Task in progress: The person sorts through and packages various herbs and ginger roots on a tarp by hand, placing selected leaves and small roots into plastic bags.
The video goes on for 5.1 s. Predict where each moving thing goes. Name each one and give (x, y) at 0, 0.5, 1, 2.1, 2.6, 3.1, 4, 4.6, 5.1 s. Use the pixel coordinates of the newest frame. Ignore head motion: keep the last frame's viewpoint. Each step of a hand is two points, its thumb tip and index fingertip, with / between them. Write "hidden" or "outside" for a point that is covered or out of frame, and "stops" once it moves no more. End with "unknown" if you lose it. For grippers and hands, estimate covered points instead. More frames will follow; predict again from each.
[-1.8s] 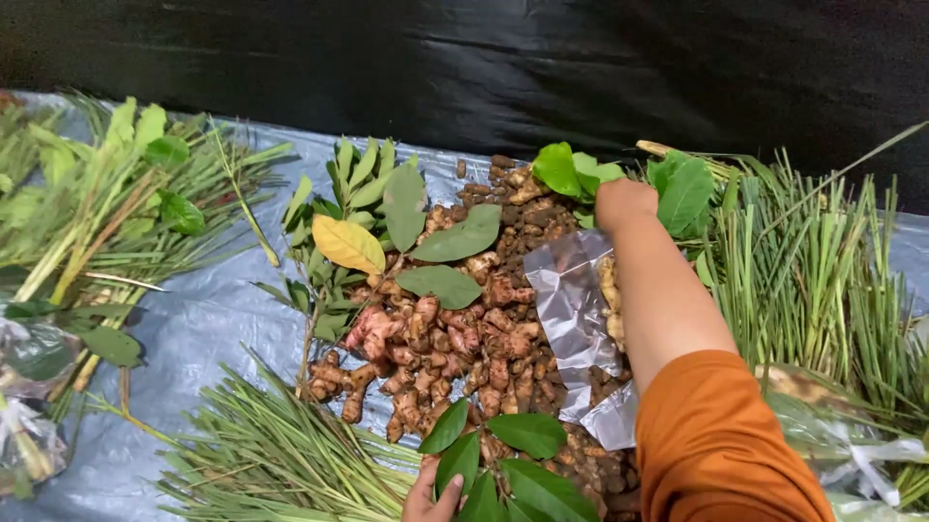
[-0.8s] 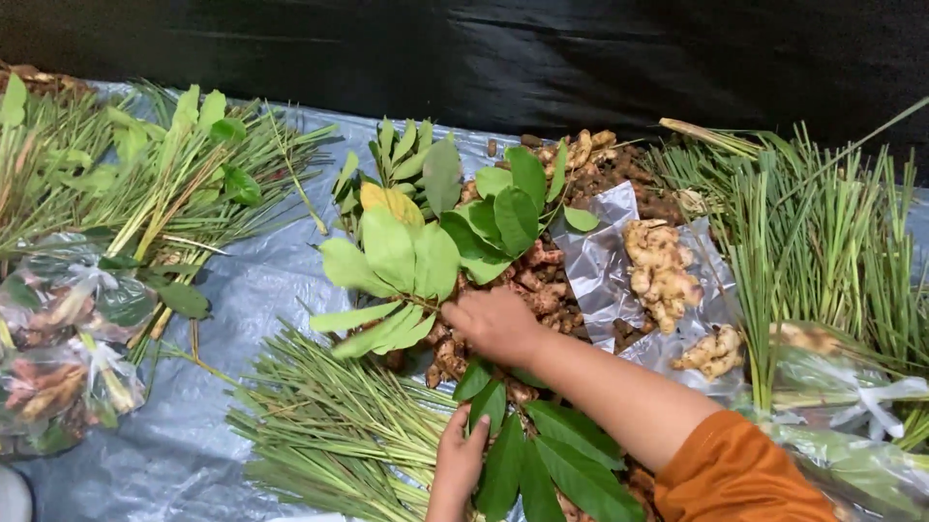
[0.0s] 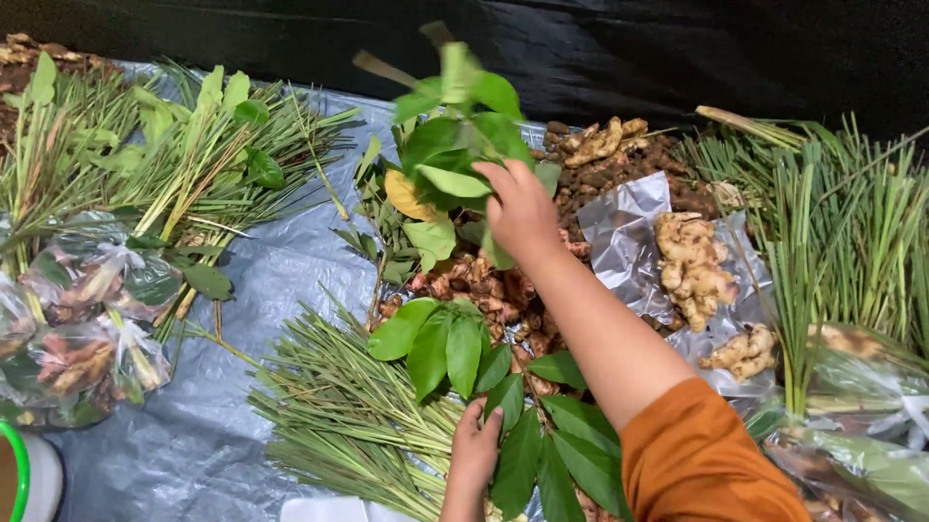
light green leaf bunch: (433, 345) (433, 345) (433, 345) (433, 345) (420, 305) (533, 337) outside outside outside
green leafy sprig: (457, 133) (434, 194) (434, 194) (434, 194) hidden hidden hidden hidden hidden
large dark green leaf branch: (544, 428) (551, 432) (545, 438) (481, 251) (435, 171) stops
left hand: (497, 414)/(499, 402) (500, 420)/(497, 403) (500, 450)/(486, 421) (415, 267)/(433, 239) (486, 284)/(493, 296) (539, 430)/(547, 418) outside outside outside
right hand: (499, 203)/(481, 163) (619, 466)/(605, 441) outside unknown

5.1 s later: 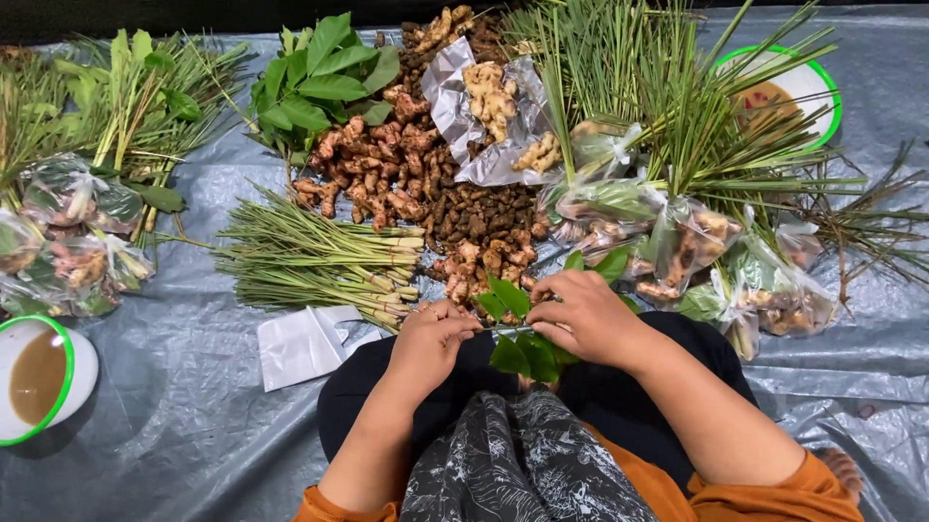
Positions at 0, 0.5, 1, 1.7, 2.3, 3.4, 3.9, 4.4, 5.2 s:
light green leaf bunch: (523, 334) (504, 290) (492, 289) (509, 288) (537, 318) (515, 355) (460, 336) (466, 323) (493, 253)
small dark green leaf sprig: (604, 270) (604, 270) (604, 270) (604, 270) (604, 270) (604, 270) (600, 282) (504, 265) (533, 248)
twig with two leaves: hidden hidden hidden hidden (418, 178) (407, 155) stops
left hand: (471, 329)/(482, 328) (468, 327)/(478, 330) (496, 344)/(494, 338) (508, 328)/(502, 331) (384, 221)/(383, 215) (512, 324)/(520, 324) (432, 316)/(435, 314) (438, 309)/(439, 301) (409, 306)/(405, 304)
right hand: (531, 326)/(533, 318) (529, 322)/(541, 319) (535, 298)/(542, 303) (534, 294)/(536, 296) (577, 308)/(567, 308) (549, 331)/(547, 318) (575, 312)/(588, 301) (505, 277)/(506, 271) (521, 298)/(542, 263)

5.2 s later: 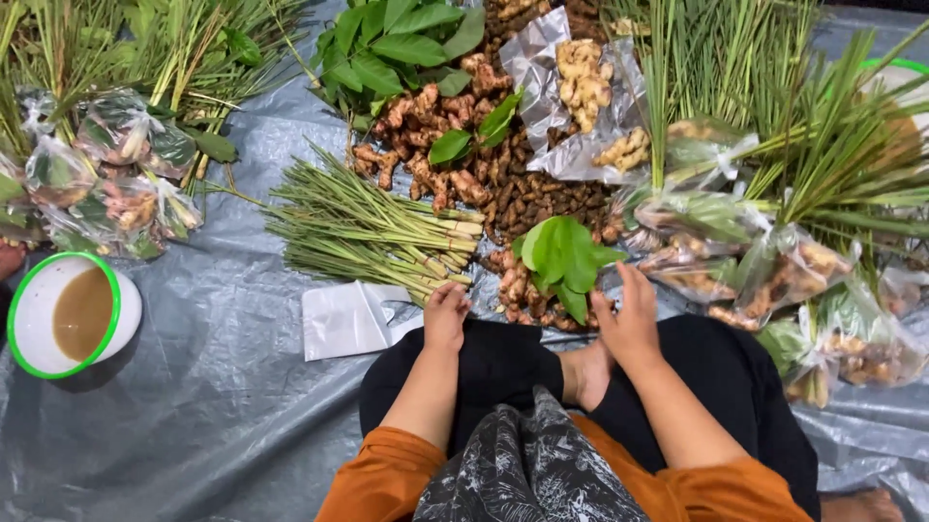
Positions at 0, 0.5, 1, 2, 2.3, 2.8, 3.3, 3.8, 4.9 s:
flat stack of white plastic bags: (348, 319) (348, 319) (348, 319) (514, 266) (582, 313) (585, 327) (567, 341) (355, 280) (371, 319)
clear plastic bag: hidden hidden hidden hidden hidden hidden (618, 314) (709, 304) (647, 308)
left hand: (460, 286)/(456, 284) (542, 203)/(548, 181) (409, 248)/(395, 233) (492, 299)/(474, 282) (577, 345)/(557, 311) (552, 342)/(558, 342) (534, 333)/(550, 333) (320, 303)/(341, 283) (595, 362)/(594, 345)
right hand: (591, 297)/(618, 262) (684, 325)/(693, 307) (691, 318)/(691, 304) (669, 309)/(666, 301) (652, 332)/(627, 314) (623, 329)/(638, 327) (674, 314)/(676, 316) (749, 302)/(761, 297) (670, 314)/(687, 306)

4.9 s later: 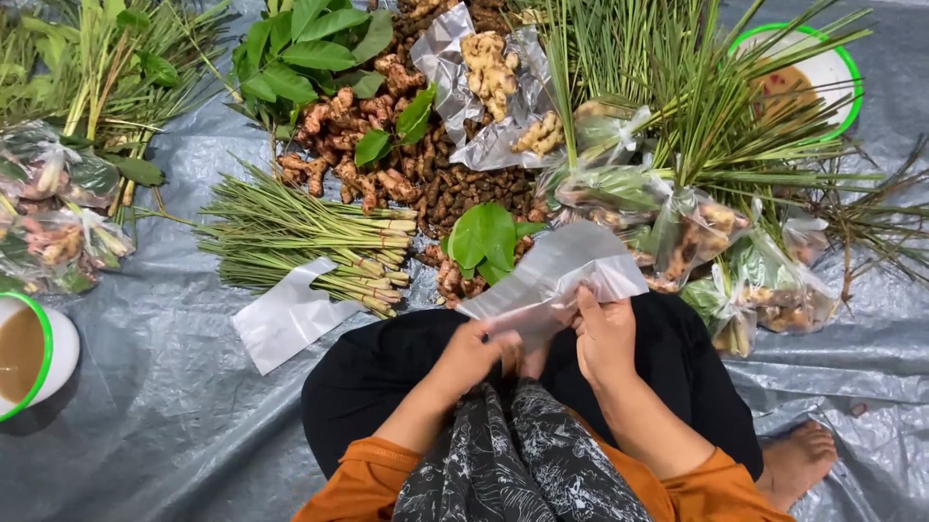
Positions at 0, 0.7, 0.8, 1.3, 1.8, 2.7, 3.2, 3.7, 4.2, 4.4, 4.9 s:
light green leaf bunch: (483, 239) (483, 239) (483, 239) (483, 239) (483, 239) (483, 239) (483, 239) (487, 229) (500, 265) (482, 321) (498, 315)
clear plastic bag: (559, 283) (498, 324) (500, 331) (494, 321) (492, 316) (499, 316) (499, 328) (505, 342) (502, 351) (535, 331) (525, 314)
left hand: (518, 338)/(517, 323) (532, 331)/(497, 343) (521, 329)/(489, 336) (446, 298)/(431, 312) (440, 296)/(426, 307) (450, 304)/(452, 301) (472, 322)/(456, 311) (477, 338)/(464, 329) (459, 301)/(491, 304) (487, 325)/(505, 305) (504, 331)/(500, 318)
right hand: (577, 285)/(592, 276) (488, 363)/(506, 342) (500, 348)/(507, 337) (568, 305)/(588, 277) (544, 319)/(546, 311) (546, 300)/(546, 291) (529, 327)/(523, 291) (501, 243)/(518, 242) (538, 323)/(525, 326) (516, 372)/(500, 364) (521, 346)/(514, 265)

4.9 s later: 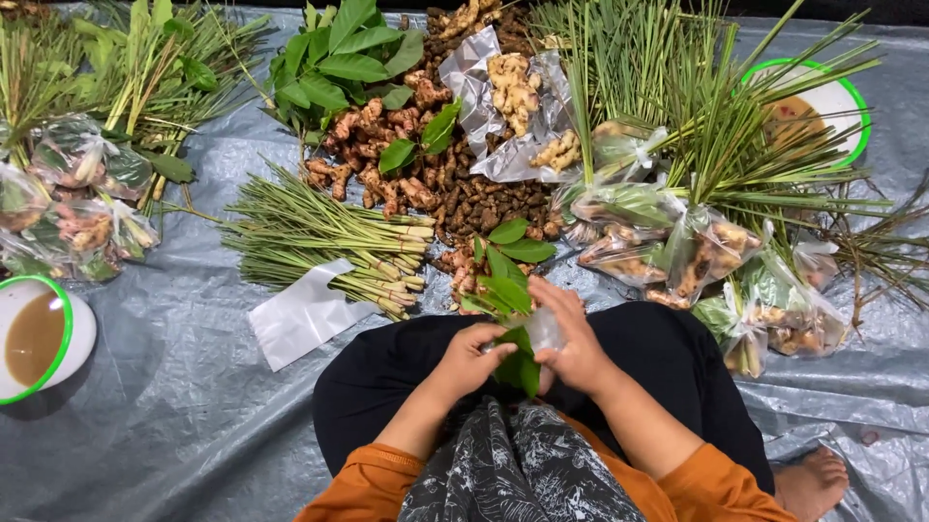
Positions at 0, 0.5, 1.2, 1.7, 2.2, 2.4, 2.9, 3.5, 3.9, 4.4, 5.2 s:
light green leaf bunch: (511, 336) (525, 282) (509, 272) (513, 280) stops
clear plastic bag: (537, 336) (457, 357) (446, 305) (504, 283) (508, 294) (509, 295) (509, 286) (510, 288) (512, 283) (512, 288) (499, 289)
large pale ginger root: (512, 86) (512, 86) (512, 86) (512, 86) (517, 90) (516, 88) (510, 201) (564, 90) stops
small pale branched ginger root: hidden hidden hidden hidden hidden hidden (524, 103) (524, 103) (528, 97) (553, 199) (502, 288)
left hand: (514, 351)/(510, 339) (425, 348)/(433, 330) (399, 304)/(410, 296) (474, 283)/(471, 261) (470, 282)/(459, 251) (473, 283)/(468, 253) (475, 278)/(471, 247) (477, 275)/(471, 247) (475, 282)/(472, 241) (489, 284)/(482, 257) (487, 286)/(478, 271)
right hand: (534, 368)/(528, 287) (567, 256)/(564, 250) (532, 238)/(537, 223) (557, 211)/(557, 199) (539, 110)/(554, 113) (528, 120)/(544, 114) (548, 199)/(569, 185) (534, 137)/(544, 141) (535, 123)/(539, 129) (590, 220)/(597, 208) (528, 279)/(531, 268)

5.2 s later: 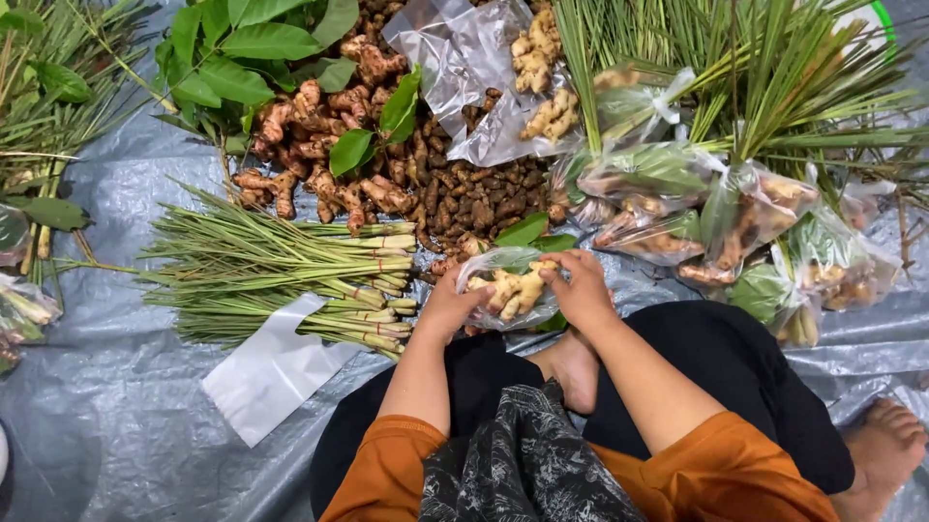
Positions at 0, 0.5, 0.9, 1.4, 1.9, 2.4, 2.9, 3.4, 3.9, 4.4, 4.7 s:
light green leaf bunch: (526, 279) (526, 279) (526, 279) (526, 279) (526, 279) (526, 279) (526, 279) (540, 277) (563, 259) (602, 204) (536, 226)
clear plastic bag: (508, 289) (514, 292) (520, 283) (513, 287) (530, 280) (546, 292) (551, 344) (547, 340) (552, 325) (544, 323) (535, 346)
small pale branched ginger root: (515, 290) (514, 288) (521, 282) (512, 286) (525, 285) (544, 297) (556, 350) (536, 335) (534, 326) (533, 323) (527, 335)
left hand: (496, 289)/(478, 271) (481, 284)/(476, 274) (476, 277)/(477, 275) (481, 276)/(480, 274) (482, 278)/(485, 276) (498, 293)/(501, 289) (509, 326)/(508, 324) (516, 334)/(519, 338) (508, 324)/(513, 318) (511, 317)/(500, 272) (530, 317)/(495, 256)
right hand: (539, 273)/(540, 260) (557, 275)/(551, 275) (578, 260)/(572, 248) (555, 274)/(567, 275) (576, 253)/(590, 239) (600, 268)/(592, 245) (598, 332)/(581, 300) (549, 258)/(542, 241) (608, 255)/(610, 247) (637, 223)/(626, 216) (541, 278)/(545, 265)

